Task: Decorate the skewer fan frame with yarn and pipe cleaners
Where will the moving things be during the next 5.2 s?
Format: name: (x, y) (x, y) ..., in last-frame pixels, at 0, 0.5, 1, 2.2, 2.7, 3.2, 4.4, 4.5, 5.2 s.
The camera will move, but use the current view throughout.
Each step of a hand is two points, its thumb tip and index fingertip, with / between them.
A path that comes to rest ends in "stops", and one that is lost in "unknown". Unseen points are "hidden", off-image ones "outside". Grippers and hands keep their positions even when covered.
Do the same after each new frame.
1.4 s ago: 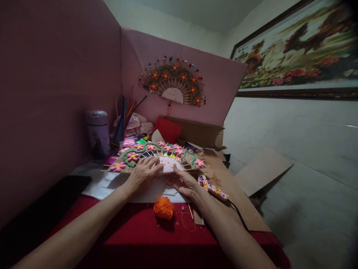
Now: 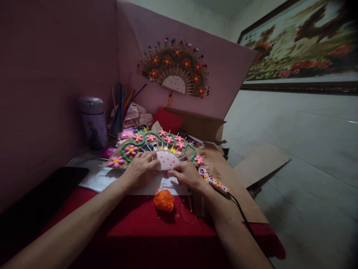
thin wooden skewer: hidden hidden hidden hidden hidden (214, 159) (202, 168) (204, 156) (198, 146)
left hand: (156, 169)/(160, 164) (153, 172)/(163, 166) (153, 173)/(160, 165) (149, 171)/(161, 160) (149, 171)/(160, 163) (148, 172)/(160, 164) (149, 171)/(159, 165) (149, 172)/(159, 165) (147, 175)/(159, 164)
right hand: (170, 171)/(170, 176) (169, 167)/(169, 171) (192, 161)/(189, 163) (222, 174)/(219, 168) (210, 166)/(207, 167) (226, 166)/(221, 166) (203, 171)/(202, 172) (206, 164)/(204, 165) (197, 129)/(196, 131)

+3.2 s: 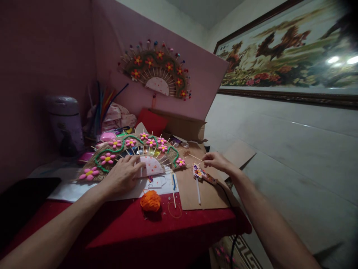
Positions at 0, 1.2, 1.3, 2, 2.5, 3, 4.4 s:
thin wooden skewer: (196, 158) (186, 167) (187, 156) (181, 147) (177, 140) (176, 149) (161, 159)
left hand: (133, 175)/(145, 167) (134, 175)/(145, 168) (134, 176)/(145, 168) (132, 178)/(144, 167) (139, 176)/(145, 162) (141, 165)/(143, 164) (137, 168)/(145, 167)
right hand: (206, 163)/(202, 164) (187, 170)/(186, 171) (189, 163)/(188, 164) (181, 130)/(180, 133) (179, 141)/(181, 147) (179, 151)/(179, 154) (164, 160)/(163, 162)

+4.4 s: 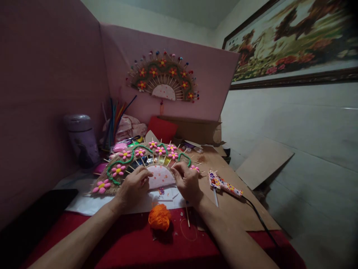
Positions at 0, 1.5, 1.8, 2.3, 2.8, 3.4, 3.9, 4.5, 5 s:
thin wooden skewer: (169, 167) (163, 185) (172, 193) (169, 193) hidden hidden hidden hidden hidden
black smartphone: (40, 213) (40, 213) (40, 213) (43, 213) (46, 213) (50, 213) (28, 238) (30, 227) (15, 239)
left hand: (145, 178)/(154, 177) (136, 179)/(138, 182) (62, 201)/(52, 188) unknown
right hand: (172, 169)/(172, 171) (166, 187)/(167, 189) (176, 194)/(176, 195) (173, 195)/(173, 197) (168, 190)/(162, 180) (166, 193)/(161, 191) (166, 195)/(161, 194) (165, 196)/(160, 196) (170, 189)/(166, 191)

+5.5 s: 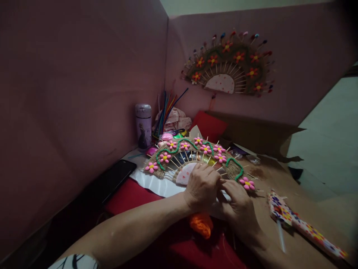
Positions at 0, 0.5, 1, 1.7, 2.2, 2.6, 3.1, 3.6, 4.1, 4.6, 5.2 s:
left hand: (224, 180)/(219, 184) (221, 180)/(224, 180) (222, 180)/(226, 180) (222, 180)/(227, 182) (219, 182)/(228, 178) (223, 180)/(226, 180) (223, 184)/(228, 183) (223, 184)/(229, 185) (216, 173)/(219, 176) (224, 183)/(229, 185) (221, 178)/(220, 183)
right hand: (218, 190)/(216, 189) (223, 187)/(221, 188) (224, 187)/(222, 188) (225, 184)/(222, 182) (224, 184)/(223, 182) (224, 185)/(223, 187) (227, 183)/(224, 183) (228, 184)/(226, 185) (234, 187)/(231, 182) (228, 183)/(225, 183) (228, 184)/(223, 180)

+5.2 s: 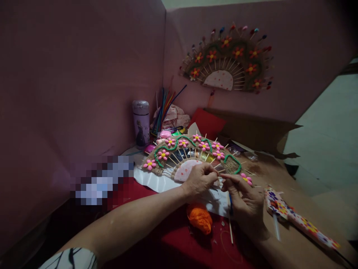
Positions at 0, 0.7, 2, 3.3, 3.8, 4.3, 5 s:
left hand: (219, 175)/(218, 179) (228, 178)/(226, 182) (220, 176)/(217, 179) (221, 183)/(223, 186) (216, 176)/(215, 181) (218, 175)/(222, 177) (231, 183)/(218, 179)
right hand: (225, 180)/(220, 177) (227, 177)/(224, 179) (224, 180)/(219, 175) (223, 179)/(222, 186) (234, 177)/(228, 179) (226, 177)/(223, 180) (222, 181)/(221, 182)

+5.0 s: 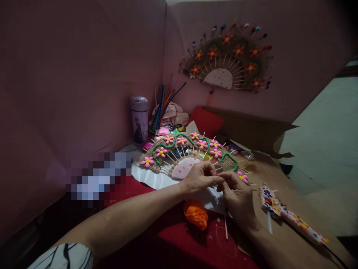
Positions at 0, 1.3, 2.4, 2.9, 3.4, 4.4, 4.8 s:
orange yarn ball: (196, 214) (196, 214) (196, 214) (196, 214) (196, 214) (211, 182) (213, 172)
thin wooden skewer: (220, 176) (219, 176) (213, 170) (213, 168) (215, 169) hidden hidden
left hand: (227, 180)/(215, 176) (223, 180)/(221, 175) (213, 159)/(211, 156) (214, 162)/(211, 159) (212, 159)/(211, 160) (210, 156)/(214, 161) (215, 164)/(215, 159)
right hand: (219, 178)/(217, 180) (217, 181)/(216, 180) (219, 178)/(213, 180) (217, 178)/(217, 187) (218, 179)/(216, 187) (210, 185)/(215, 170) (218, 178)/(223, 162)

